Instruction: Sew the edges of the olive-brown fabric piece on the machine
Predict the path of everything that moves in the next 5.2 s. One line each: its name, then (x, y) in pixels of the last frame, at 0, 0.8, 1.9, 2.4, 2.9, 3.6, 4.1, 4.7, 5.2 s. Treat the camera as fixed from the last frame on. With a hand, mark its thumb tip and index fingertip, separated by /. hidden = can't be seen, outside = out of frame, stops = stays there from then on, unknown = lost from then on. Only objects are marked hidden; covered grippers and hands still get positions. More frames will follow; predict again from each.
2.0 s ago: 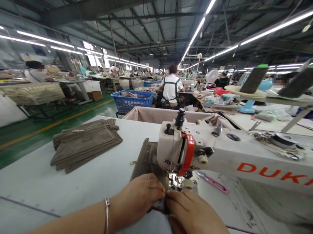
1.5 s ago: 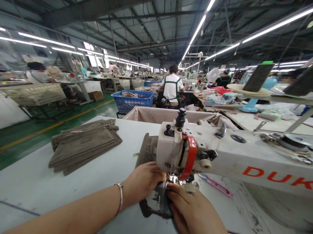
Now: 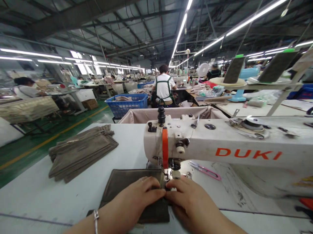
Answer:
olive-brown fabric pouch piece: (134, 194) (136, 193) (135, 196) (135, 194) (137, 174) (140, 164) (137, 166) (136, 163) (137, 162)
left hand: (150, 202)/(167, 198) (154, 197)/(166, 194) (155, 222)/(163, 202) (162, 223)/(166, 205) (158, 199)/(166, 186) (157, 186)/(162, 180) (161, 188)/(164, 189) (162, 180)/(165, 183) (162, 177)/(164, 178)
right hand: (174, 201)/(162, 199) (172, 212)/(166, 210) (176, 200)/(167, 204) (174, 203)/(163, 200) (177, 200)/(162, 184) (178, 181)/(179, 189) (171, 191)/(165, 192) (171, 184)/(166, 185) (171, 181)/(167, 184)

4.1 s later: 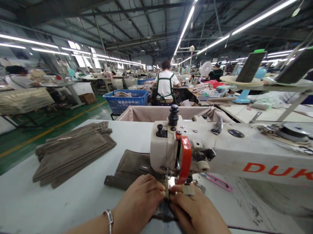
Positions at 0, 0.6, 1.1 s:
left hand: (165, 199)/(169, 200) (165, 189)/(168, 193) (165, 185)/(168, 187)
right hand: (176, 202)/(170, 204) (176, 194)/(170, 195) (176, 190)/(171, 193)

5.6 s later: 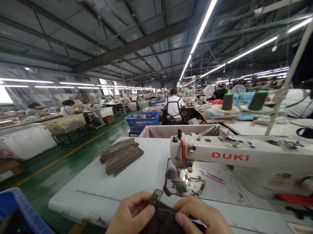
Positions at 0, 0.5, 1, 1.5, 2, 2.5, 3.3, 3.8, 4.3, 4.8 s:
olive-brown fabric pouch piece: (164, 220) (155, 213) (149, 209) (159, 183) (159, 180) (159, 179) (161, 180) (162, 178) (160, 177) (161, 174)

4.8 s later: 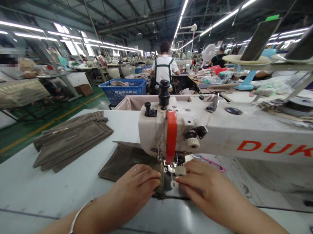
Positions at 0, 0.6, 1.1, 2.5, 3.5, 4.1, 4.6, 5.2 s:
olive-brown fabric pouch piece: (131, 167) (131, 165) (128, 161) (128, 162) (131, 164) stops
pink thread snips: (211, 163) (207, 158) hidden hidden (205, 162) stops
left hand: (152, 187)/(161, 186) (148, 183)/(161, 176) (155, 174)/(162, 178) (156, 177)/(164, 175) (157, 189)/(164, 193) (159, 192)/(165, 197) (158, 188)/(164, 192) (160, 191)/(164, 197)
right hand: (184, 182)/(178, 187) (207, 160)/(206, 161) (173, 178)/(162, 176) (167, 179)/(157, 178) (169, 195)/(164, 197) (169, 200)/(165, 203) (171, 199)/(165, 204) (175, 200)/(161, 195)

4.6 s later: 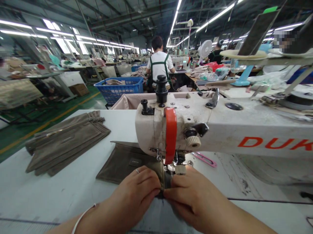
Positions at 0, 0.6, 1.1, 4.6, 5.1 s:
olive-brown fabric pouch piece: (130, 166) (129, 165) (131, 154) (137, 203) (136, 202)
left hand: (158, 188)/(164, 192) (160, 191)/(164, 197) (161, 173)/(162, 177) (150, 190)/(166, 171) (146, 176)/(156, 174)
right hand: (171, 199)/(166, 204) (175, 199)/(161, 195) (171, 188)/(160, 176) (234, 220)/(228, 224) (165, 203)/(157, 192)

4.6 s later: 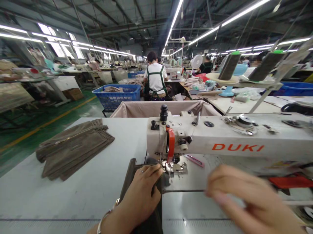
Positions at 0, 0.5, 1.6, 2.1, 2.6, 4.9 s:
left hand: (152, 187)/(165, 172) (149, 176)/(157, 174) (156, 182)/(164, 178) outside/(165, 232) outside (152, 230)/(157, 233)
right hand: (210, 195)/(207, 199) (166, 197)/(158, 189) (163, 198)/(158, 187) outside outside unknown

